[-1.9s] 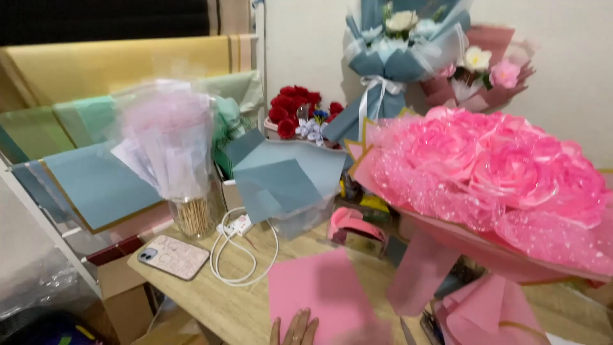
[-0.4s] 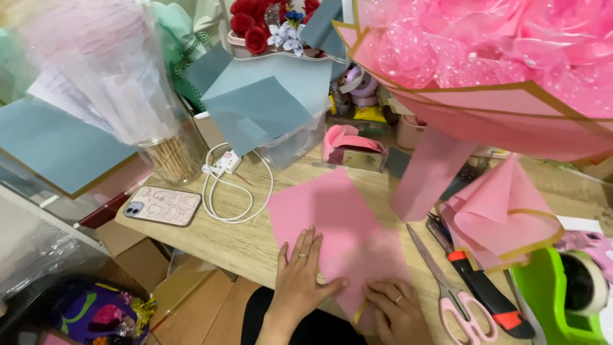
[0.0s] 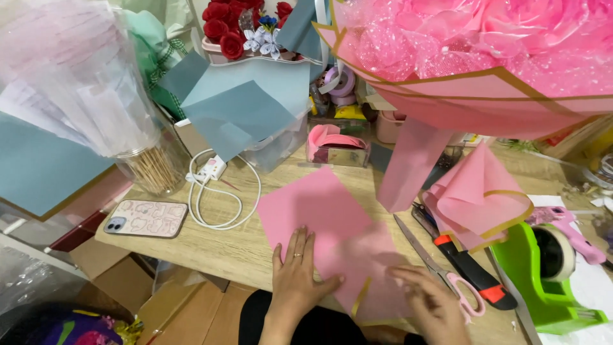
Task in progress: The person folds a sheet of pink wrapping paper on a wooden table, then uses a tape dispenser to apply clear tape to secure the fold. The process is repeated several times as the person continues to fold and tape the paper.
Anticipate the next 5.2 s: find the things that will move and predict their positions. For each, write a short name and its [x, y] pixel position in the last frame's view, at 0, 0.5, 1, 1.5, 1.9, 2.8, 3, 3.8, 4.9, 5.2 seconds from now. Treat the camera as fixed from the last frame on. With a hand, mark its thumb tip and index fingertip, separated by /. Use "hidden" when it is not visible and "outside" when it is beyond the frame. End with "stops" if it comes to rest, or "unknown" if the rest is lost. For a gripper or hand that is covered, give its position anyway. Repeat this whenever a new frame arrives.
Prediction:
pink gold-edged wrapping paper sheet: [369, 273] [368, 277] [364, 273] [364, 270] [362, 273] [365, 270] [360, 268] [350, 277] [342, 261] [344, 256]
right hand: [413, 289]/[394, 274] [585, 293]/[583, 301] [570, 292]/[556, 301] [589, 304]/[589, 320] [574, 324]/[566, 331] [586, 334]/[594, 338] outside/[599, 340] [338, 247]/[337, 214] [339, 252]/[348, 217] [355, 252]/[369, 214]

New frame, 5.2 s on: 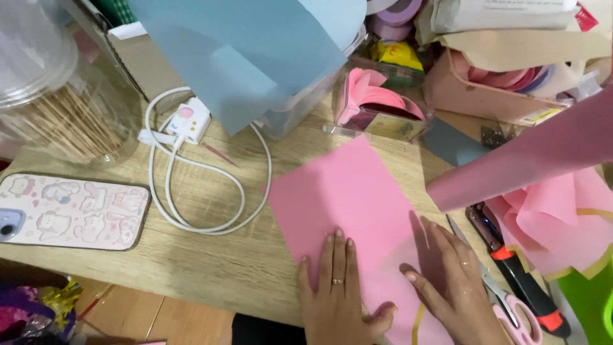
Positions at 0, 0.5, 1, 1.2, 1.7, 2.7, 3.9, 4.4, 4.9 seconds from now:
pink gold-edged wrapping paper sheet: [402, 286] [397, 278] [397, 283] [397, 287] [401, 297] [427, 318] [413, 307] stops
left hand: [395, 304]/[348, 241] [399, 300]/[348, 242] [395, 307]/[349, 241] [393, 307]/[358, 241] [394, 306]/[349, 241] [390, 267]/[374, 224] [380, 268]/[370, 224] stops
right hand: [412, 276]/[432, 224] [425, 271]/[428, 242] [444, 285]/[432, 270] [434, 298]/[423, 294] [436, 319]/[420, 312] outside/[469, 328] outside outside outside

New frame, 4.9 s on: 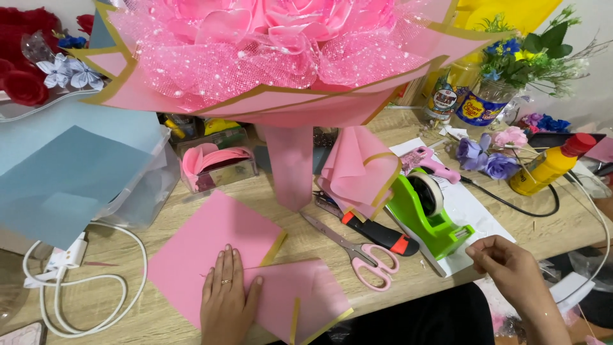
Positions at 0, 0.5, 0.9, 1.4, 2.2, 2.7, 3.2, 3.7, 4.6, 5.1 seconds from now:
pink gold-edged wrapping paper sheet: [297, 297] [294, 296] [305, 298] [293, 304] [293, 311] [296, 301] [309, 288] [327, 244] [359, 166] [359, 166]
pink gold-edged wrapping paper sheet: [213, 241] [213, 241] [213, 241] [213, 241] [213, 241] [213, 241] [213, 241] [213, 241] [213, 241] [215, 257]
left hand: [258, 282]/[234, 252] [257, 281]/[233, 251] [258, 280]/[232, 252] [252, 280]/[227, 253] [254, 281]/[224, 254] [253, 281]/[226, 254] [216, 284]/[188, 259] [186, 295]/[182, 273] [180, 306]/[181, 285] [181, 306]/[182, 284]
right hand: [467, 250]/[472, 257] [503, 243]/[495, 252] [396, 294]/[394, 292] [272, 287]/[274, 289] [268, 294]/[279, 294] [278, 298]/[296, 248] [318, 279]/[319, 267] unknown

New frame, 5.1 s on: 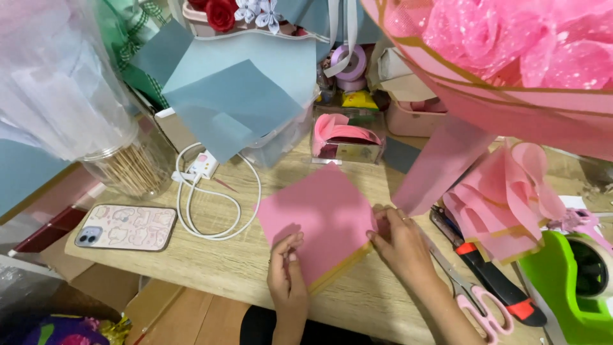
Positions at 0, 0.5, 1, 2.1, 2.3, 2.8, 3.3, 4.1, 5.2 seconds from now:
pink gold-edged wrapping paper sheet: [318, 222] [317, 225] [312, 228] [311, 226] [309, 229] [336, 256] [375, 275] [366, 284] [365, 285]
left hand: [291, 254]/[298, 235] [276, 257]/[280, 239] [283, 256]/[287, 239] [304, 236]/[284, 209] [303, 236]/[274, 209] [305, 292]/[322, 246] [308, 299]/[309, 263] [355, 292]/[332, 260] [332, 274]/[318, 245]
right hand: [369, 234]/[376, 215] [376, 224]/[381, 227] [368, 227]/[373, 225] [320, 279]/[332, 245] [321, 291]/[332, 227] [364, 324]/[344, 292] [368, 321]/[356, 290] [380, 288]/[370, 258] [380, 297]/[373, 261]

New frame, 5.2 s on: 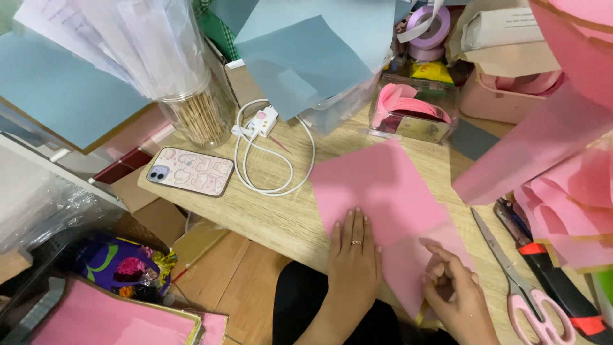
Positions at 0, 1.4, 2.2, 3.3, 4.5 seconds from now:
pink gold-edged wrapping paper sheet: [412, 264] [414, 266] [431, 272] stops
left hand: [377, 247]/[367, 217] [399, 277]/[358, 221] stops
right hand: [424, 278]/[423, 242] [450, 297]/[449, 259] outside outside outside

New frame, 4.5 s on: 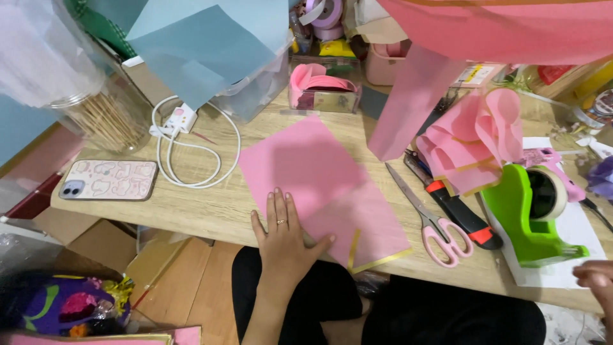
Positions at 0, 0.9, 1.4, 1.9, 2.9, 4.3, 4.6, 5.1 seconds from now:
pink gold-edged wrapping paper sheet: [356, 225] [347, 222] [347, 221] [349, 223] [352, 225] [337, 222] [336, 224] [342, 224]
right hand: [580, 302]/[576, 274] [324, 208]/[329, 223] [325, 211]/[330, 225] [326, 214]/[340, 220] [352, 207]/[368, 208] [361, 226]/[355, 219] [364, 229]/[354, 224] [378, 230]/[359, 229]

